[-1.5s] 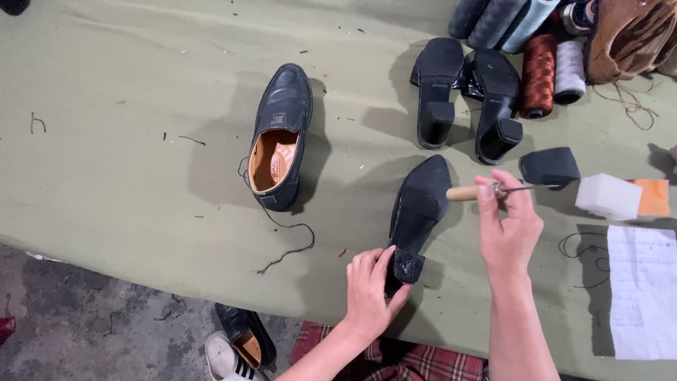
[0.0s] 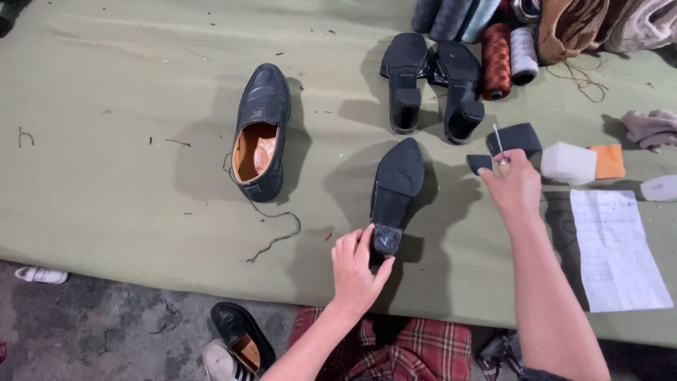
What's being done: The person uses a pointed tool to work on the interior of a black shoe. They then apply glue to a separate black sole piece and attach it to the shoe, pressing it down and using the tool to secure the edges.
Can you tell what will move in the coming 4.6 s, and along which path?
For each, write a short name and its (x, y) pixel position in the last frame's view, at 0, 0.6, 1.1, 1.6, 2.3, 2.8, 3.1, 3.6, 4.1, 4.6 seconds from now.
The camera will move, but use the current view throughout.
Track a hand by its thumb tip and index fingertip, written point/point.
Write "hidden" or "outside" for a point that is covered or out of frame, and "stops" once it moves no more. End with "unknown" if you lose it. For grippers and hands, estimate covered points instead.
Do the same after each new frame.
awl with wooden handle: (504, 161) (501, 156) (476, 184) (432, 239) (415, 247) (380, 241) (385, 238) (417, 234) (418, 251) (422, 251)
small black rubber heel piece: (479, 163) (479, 164) (443, 193) (400, 238) (386, 240) (379, 245) (375, 248) (384, 239) stops
right hand: (483, 170)/(499, 163) (477, 169)/(496, 156) (449, 197)/(455, 187) (412, 246)/(409, 239) (406, 245)/(397, 241) (400, 233)/(397, 239) (391, 239)/(378, 234) (405, 244)/(403, 228) (398, 255)/(404, 240) (400, 251)/(407, 242)

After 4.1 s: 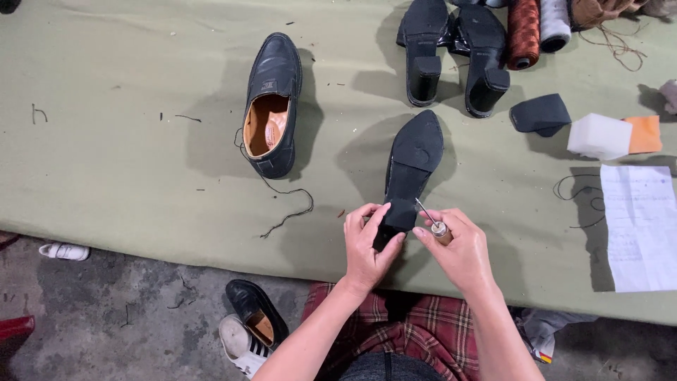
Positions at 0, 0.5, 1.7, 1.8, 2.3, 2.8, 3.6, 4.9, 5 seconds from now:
awl with wooden handle: (437, 226) (441, 227) (426, 200) (425, 199) (424, 201) (430, 211) (431, 217) (433, 235) (431, 234)
right hand: (416, 231)/(422, 216) (418, 226)/(425, 217) (412, 211)/(411, 203) (411, 212)/(411, 200) (410, 219)/(408, 209) (413, 222)/(410, 210) (415, 223)/(410, 210) (408, 241)/(417, 219) (408, 241)/(417, 219)

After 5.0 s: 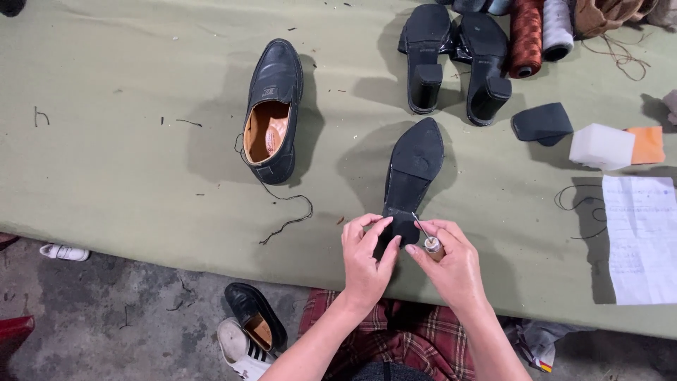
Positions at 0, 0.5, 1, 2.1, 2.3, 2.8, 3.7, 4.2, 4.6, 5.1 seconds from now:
awl with wooden handle: (432, 242) (425, 239) (446, 239) (463, 201) (453, 192) (445, 195) (468, 194) (486, 196) (463, 202) (425, 206)
left hand: (397, 236)/(390, 221) (392, 228)/(388, 214) (382, 225)/(387, 211) (411, 249)/(412, 229) (409, 252)/(411, 234) (404, 252)/(410, 235) (400, 249)/(405, 237) stops
right hand: (408, 249)/(417, 227) (404, 241)/(415, 225) (418, 243)/(430, 220) (449, 211)/(459, 184) (440, 200)/(454, 177) (420, 201)/(428, 188) (430, 207)/(441, 198) (458, 202)/(474, 183) (438, 205)/(429, 204) (408, 210)/(409, 203)

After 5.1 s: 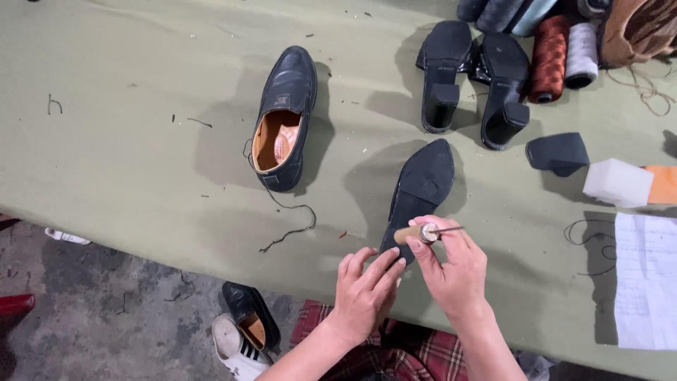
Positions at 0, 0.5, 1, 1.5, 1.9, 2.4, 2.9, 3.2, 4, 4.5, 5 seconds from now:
awl with wooden handle: (427, 233) (468, 225) (452, 235) (450, 232) (440, 229) (412, 229) (465, 245) (437, 243) (432, 246) (447, 238) (455, 233)
left hand: (396, 273)/(402, 262) (391, 268)/(390, 251) (394, 267)/(397, 248) (393, 267)/(397, 249) (396, 274)/(403, 260) (393, 273)/(401, 259) (390, 276)/(378, 245) (399, 270)/(392, 231) (402, 272)/(393, 223) (402, 272)/(391, 225) (409, 276)/(403, 250)
right hand: (410, 235)/(412, 227) (453, 231)/(459, 219) (433, 240)/(438, 231) (435, 238)/(440, 227) (427, 234)/(429, 224) (407, 236)/(408, 229) (446, 247)/(453, 238) (421, 247)/(430, 237) (413, 249)/(419, 237) (426, 239)/(436, 230) (437, 236)/(446, 222)

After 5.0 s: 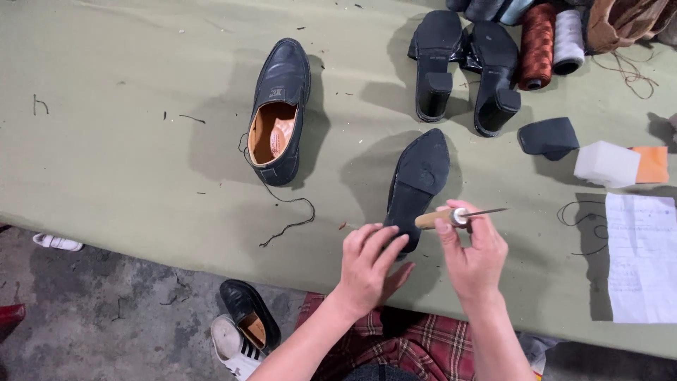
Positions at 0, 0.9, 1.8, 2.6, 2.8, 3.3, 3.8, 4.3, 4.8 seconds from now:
awl with wooden handle: (458, 216) (509, 218) (510, 217) (449, 221) (426, 218) (447, 212) (476, 218) (425, 227) (427, 239)
left hand: (413, 262)/(407, 236) (417, 249)/(404, 220) (413, 268)/(403, 240) (407, 274)/(413, 251) (407, 274)/(414, 251) (409, 275)/(414, 253) (412, 278)/(401, 245) (401, 263)/(384, 225) (400, 264)/(385, 227)
right hand: (441, 219)/(449, 206) (483, 220)/(485, 213) (481, 218)/(482, 216) (426, 221)/(423, 216) (413, 221)/(411, 220) (435, 214)/(438, 215) (457, 222)/(458, 212) (410, 234)/(418, 221) (410, 244)/(417, 233)

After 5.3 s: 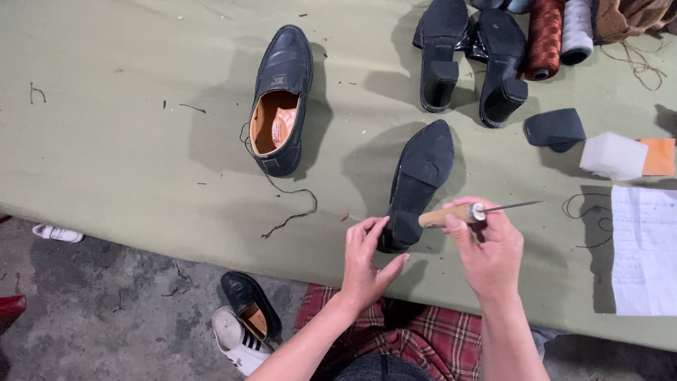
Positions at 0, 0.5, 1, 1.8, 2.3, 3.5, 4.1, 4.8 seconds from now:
awl with wooden handle: (476, 212) (480, 213) (463, 214) (438, 213) (437, 218) (500, 202) (488, 199) (479, 204)
left hand: (403, 256)/(387, 216) (423, 243)/(401, 196) (423, 243)/(399, 199) (423, 269)/(416, 239) (423, 269)/(415, 240) (421, 257)/(416, 234) (429, 194)/(424, 155) (429, 188)/(425, 154)
right hand: (447, 217)/(454, 206) (455, 214)/(462, 204) (440, 218)/(448, 206) (422, 218)/(430, 208) (420, 223)/(422, 217) (492, 215)/(497, 228) (481, 212)/(489, 211) (474, 222)/(482, 214)

